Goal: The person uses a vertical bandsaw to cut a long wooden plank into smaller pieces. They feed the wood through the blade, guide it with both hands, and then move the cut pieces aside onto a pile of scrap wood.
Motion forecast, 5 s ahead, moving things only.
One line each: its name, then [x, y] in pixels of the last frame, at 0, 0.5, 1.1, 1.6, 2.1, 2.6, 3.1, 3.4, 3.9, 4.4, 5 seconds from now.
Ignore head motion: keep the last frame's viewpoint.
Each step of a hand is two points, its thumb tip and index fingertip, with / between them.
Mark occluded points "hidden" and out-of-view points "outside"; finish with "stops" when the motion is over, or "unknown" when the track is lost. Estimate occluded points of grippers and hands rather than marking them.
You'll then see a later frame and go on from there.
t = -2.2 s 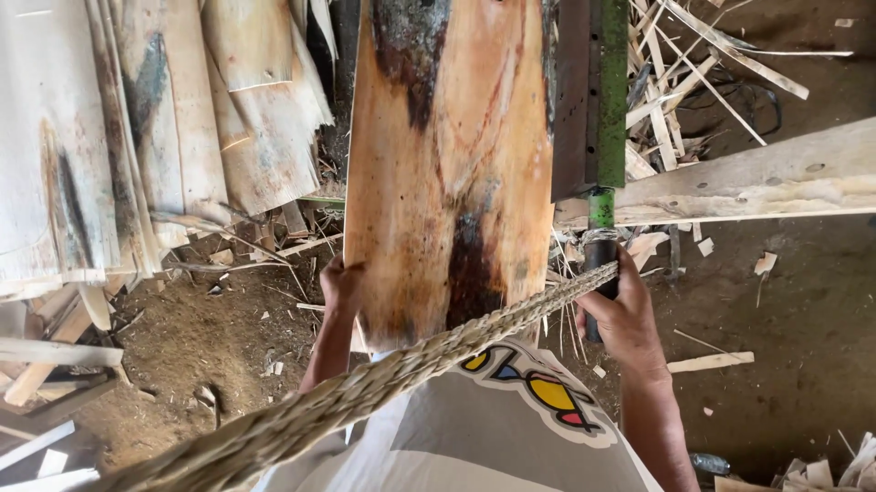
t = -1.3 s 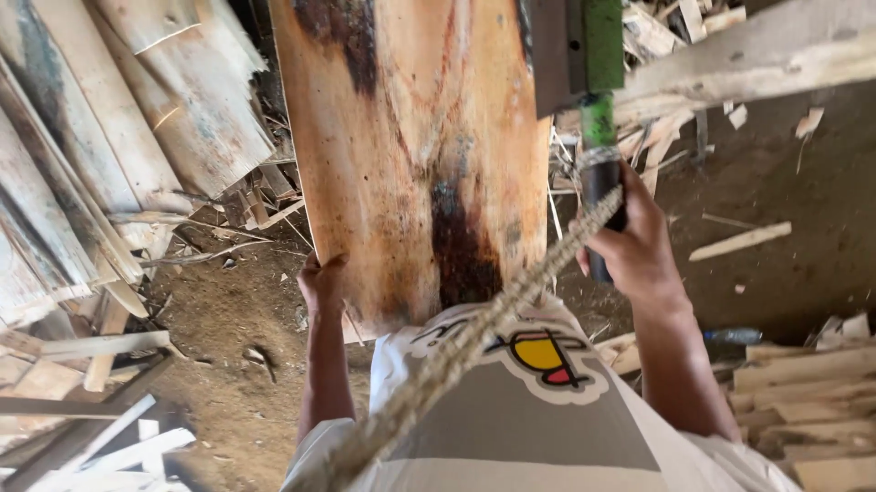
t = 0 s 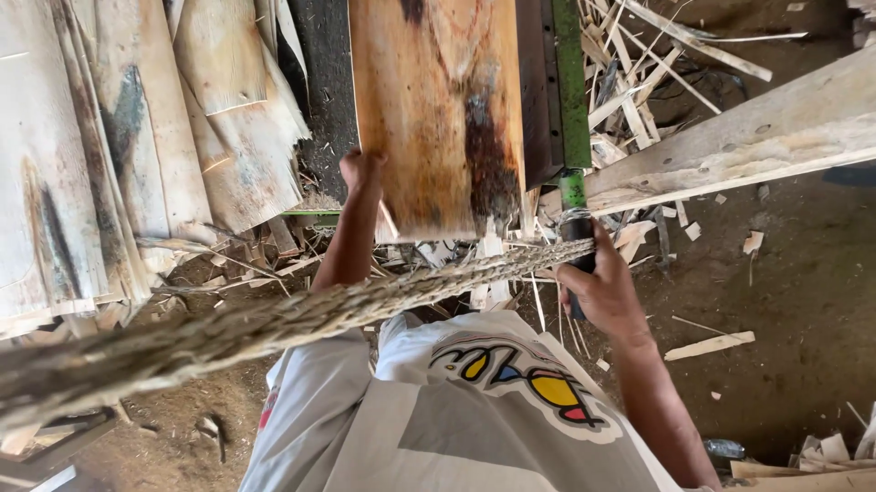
orange wood veneer sheet with dark knot: [435, 89] [434, 84] [426, 105] [431, 101] [440, 111] [422, 93] [413, 69] [410, 84] [421, 80] [409, 79] [443, 116]
green cutter blade lever with black handle: [572, 107] [570, 95] [543, 123] [552, 111] [553, 111] [543, 121] [552, 118] [549, 126] [549, 133] [535, 138] [560, 148]
left hand: [379, 161]/[375, 156] [380, 148]/[376, 140] [381, 154]/[376, 141] [392, 217]/[381, 185] [406, 197]/[392, 182] [391, 198]/[380, 185] [379, 185]/[372, 172] [379, 186]/[369, 169] [385, 179]/[378, 164] [384, 181]/[378, 165] [404, 190]/[397, 175]
right hand: [558, 265]/[566, 226] [558, 237]/[566, 220] [529, 276]/[538, 251] [545, 277]/[546, 245] [538, 271]/[547, 234] [535, 277]/[543, 239] [520, 289]/[550, 237] [528, 295]/[553, 243] [527, 294]/[555, 249] [513, 296]/[545, 254] [544, 297]/[561, 262]

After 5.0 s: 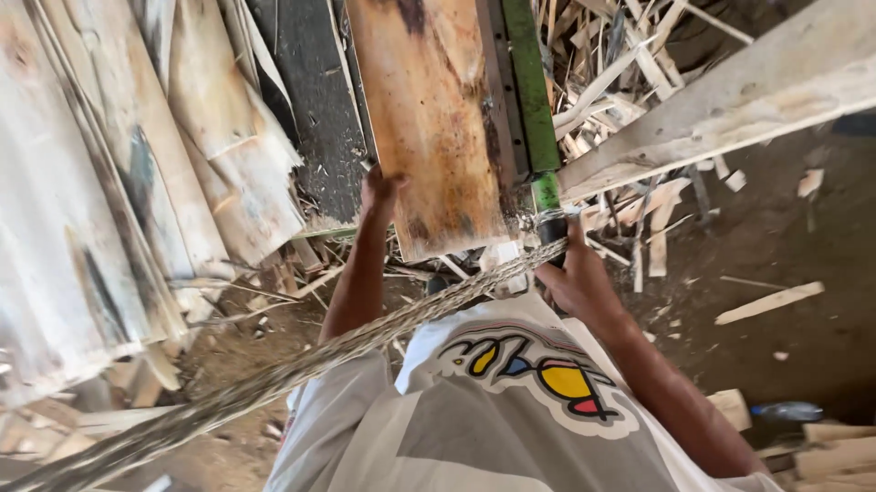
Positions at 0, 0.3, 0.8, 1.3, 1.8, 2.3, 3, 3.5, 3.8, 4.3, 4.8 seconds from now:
orange wood veneer sheet with dark knot: [427, 98] [434, 107] [432, 112] [432, 98] [444, 111] [440, 119] [393, 74] [395, 77] [390, 78] [392, 79] [389, 86]
green cutter blade lever with black handle: [534, 109] [536, 110] [525, 129] [527, 91] [531, 86] [520, 85] [501, 99] [498, 108] [497, 114] [500, 113] [492, 117]
left hand: [401, 179]/[393, 166] [409, 183]/[403, 168] [406, 182]/[405, 166] [411, 187]/[398, 166] [435, 221]/[427, 197] [439, 226]/[434, 213] [396, 194]/[390, 182] [402, 195]/[397, 187] [407, 201]/[401, 196] [404, 191]/[390, 184] [409, 196]/[404, 189]
right hand: [540, 267]/[555, 228] [542, 266]/[551, 240] [524, 278]/[542, 243] [536, 260]/[537, 239] [538, 264]/[537, 268] [532, 268]/[538, 231] [505, 276]/[524, 233] [505, 277]/[520, 235] [504, 277]/[517, 236] [512, 278]/[531, 235] [510, 283]/[532, 237]

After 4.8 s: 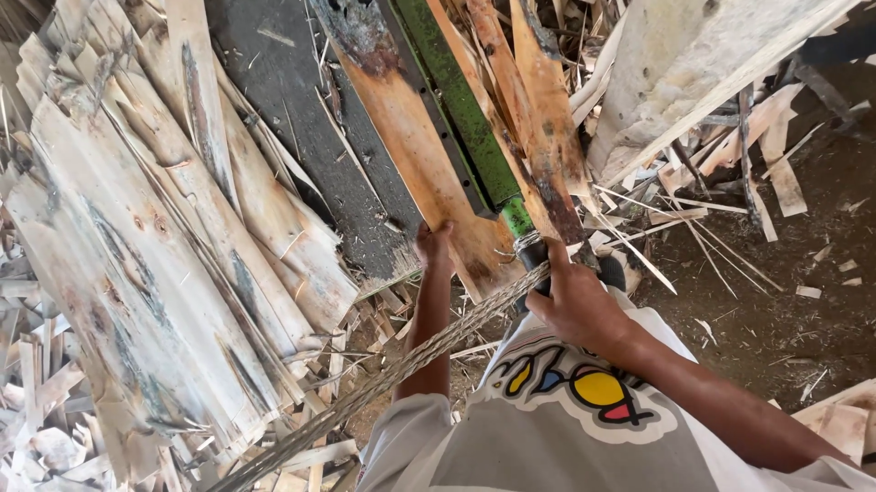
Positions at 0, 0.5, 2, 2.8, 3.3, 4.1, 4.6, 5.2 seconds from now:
orange wood veneer sheet with dark knot: [404, 126] [414, 122] [415, 97] [447, 117] [414, 139] [406, 137] [406, 139] [402, 128]
green cutter blade lever with black handle: [476, 141] [490, 138] [503, 133] [504, 133] [491, 134] [454, 88] stops
left hand: [448, 219]/[442, 214] [448, 215]/[433, 212] [453, 190]/[415, 179] [464, 186]/[436, 175] [441, 202]/[403, 190] [468, 185]/[433, 179] stops
right hand: [534, 296]/[550, 244] [538, 290]/[554, 248] [552, 288]/[567, 240] [585, 283]/[596, 249] [555, 269]/[563, 233] [522, 200]/[536, 181] [560, 190]/[572, 174] [563, 176]/[575, 162]

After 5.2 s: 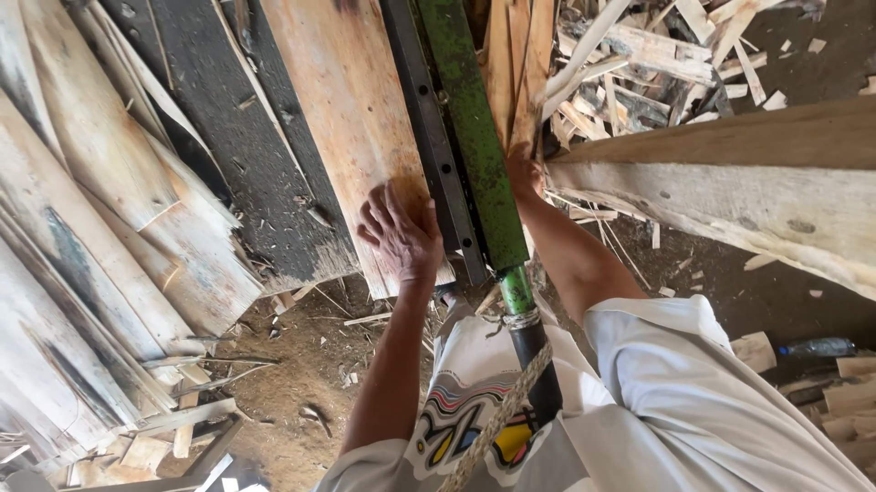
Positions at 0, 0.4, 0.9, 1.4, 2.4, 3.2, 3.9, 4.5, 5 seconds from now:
orange wood veneer sheet with dark knot: [349, 102] [347, 93] [353, 87] [361, 75] [349, 29] [368, 62] [385, 39] [397, 50] [399, 42]
green cutter blade lever with black handle: [479, 157] [479, 157] [479, 157] [479, 157] [479, 157] [479, 157] [501, 165] [505, 154] [509, 160]
narrow stained veneer strip: [523, 68] [522, 52] [534, 48] [578, 4] [107, 185] stops
left hand: [431, 197]/[386, 181] [429, 193]/[385, 174] [434, 189]/[388, 170] [441, 179]/[395, 159] [460, 190]/[401, 161] [458, 194]/[394, 169] [391, 155]/[386, 145] [412, 168]/[395, 137] [428, 159]/[420, 143]
right hand: [514, 155]/[528, 140] [517, 138]/[525, 145] [544, 145]/[549, 149] [591, 123]/[595, 143] [297, 198]/[284, 148] [570, 272]/[557, 250] [549, 307]/[554, 276] [547, 295]/[553, 269] [547, 293]/[554, 268]

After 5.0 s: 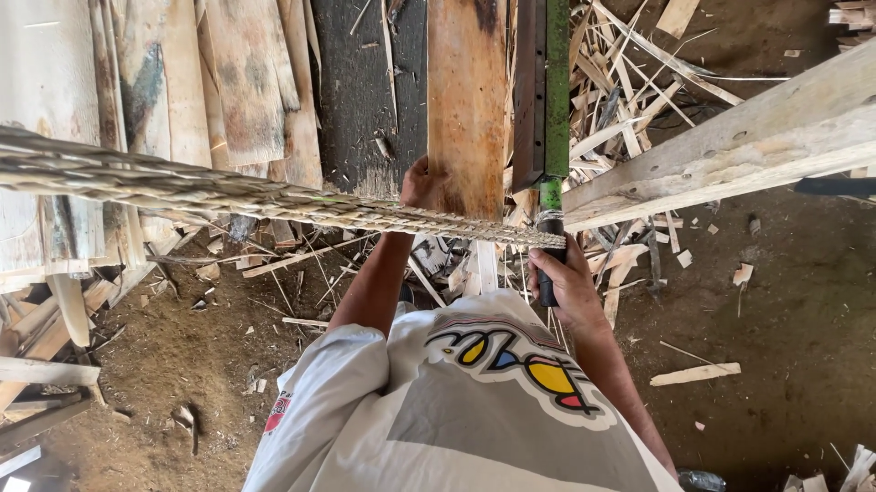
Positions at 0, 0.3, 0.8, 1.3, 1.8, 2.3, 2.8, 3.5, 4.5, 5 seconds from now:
orange wood veneer sheet with dark knot: [465, 85] [470, 86] [464, 133] [469, 133] [472, 136] [457, 117] [453, 70] [456, 70] [455, 77] [456, 85]
green cutter blade lever with black handle: [556, 109] [555, 108] [564, 96] [558, 96] [546, 104] [546, 108] [538, 109] [535, 120] [533, 143] [532, 147]
left hand: [449, 172]/[447, 161] [447, 180]/[451, 169] [441, 262]/[431, 270] [448, 254]/[447, 244] [456, 251]/[455, 252] [428, 234]/[433, 226] [439, 192]/[439, 179] [441, 176]/[438, 162] [446, 159]/[424, 122] [450, 158]/[428, 117]
right hand: [534, 250]/[539, 242] [526, 258]/[538, 233] [538, 268]/[549, 228] [534, 267]/[544, 233] [521, 265]/[529, 237] [507, 261]/[523, 232] [490, 266]/[510, 236] [497, 265]/[520, 240] [496, 272]/[520, 246] [497, 274]/[523, 246]

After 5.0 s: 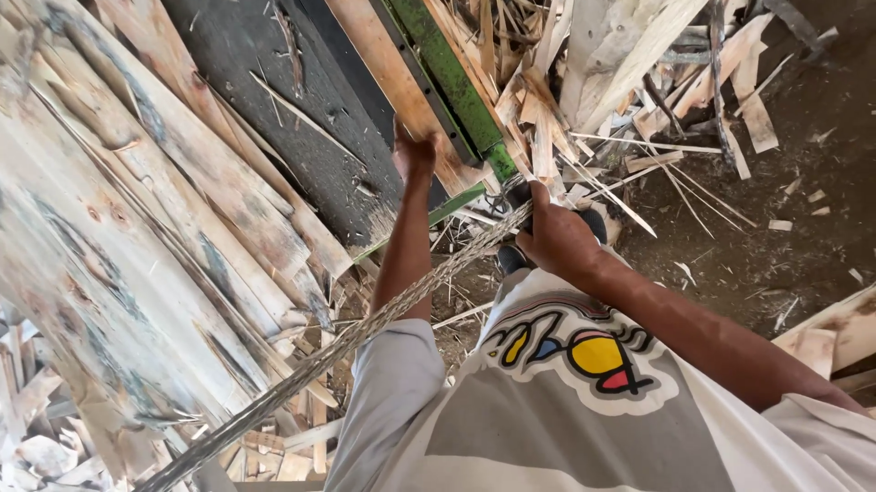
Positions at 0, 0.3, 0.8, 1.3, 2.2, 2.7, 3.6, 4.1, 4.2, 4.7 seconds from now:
orange wood veneer sheet with dark knot: [390, 68] [394, 61] [422, 87] [403, 97] [372, 88] [367, 101] [378, 211] [351, 154] [349, 144] [340, 132]
green cutter blade lever with black handle: [465, 102] [460, 97] [473, 106] [463, 89] [440, 92] [440, 92] [444, 90] [466, 85] [460, 85] [483, 94]
left hand: [436, 136]/[392, 116] [440, 133]/[397, 112] [443, 136]/[406, 107] [427, 166]/[400, 146] [463, 191]/[413, 165] [420, 191]/[414, 172] [379, 299]/[370, 283] [305, 230]/[301, 210] [293, 209]/[290, 189] [283, 187]/[277, 173]
right hand: [526, 237]/[537, 192] [529, 235]/[540, 186] [536, 234]/[549, 196] [530, 229]/[536, 197] [530, 170]/[514, 182] [555, 206]/[528, 209] [523, 255]/[519, 200] [535, 238]/[537, 187] [534, 240]/[538, 187] [547, 219]/[565, 185]

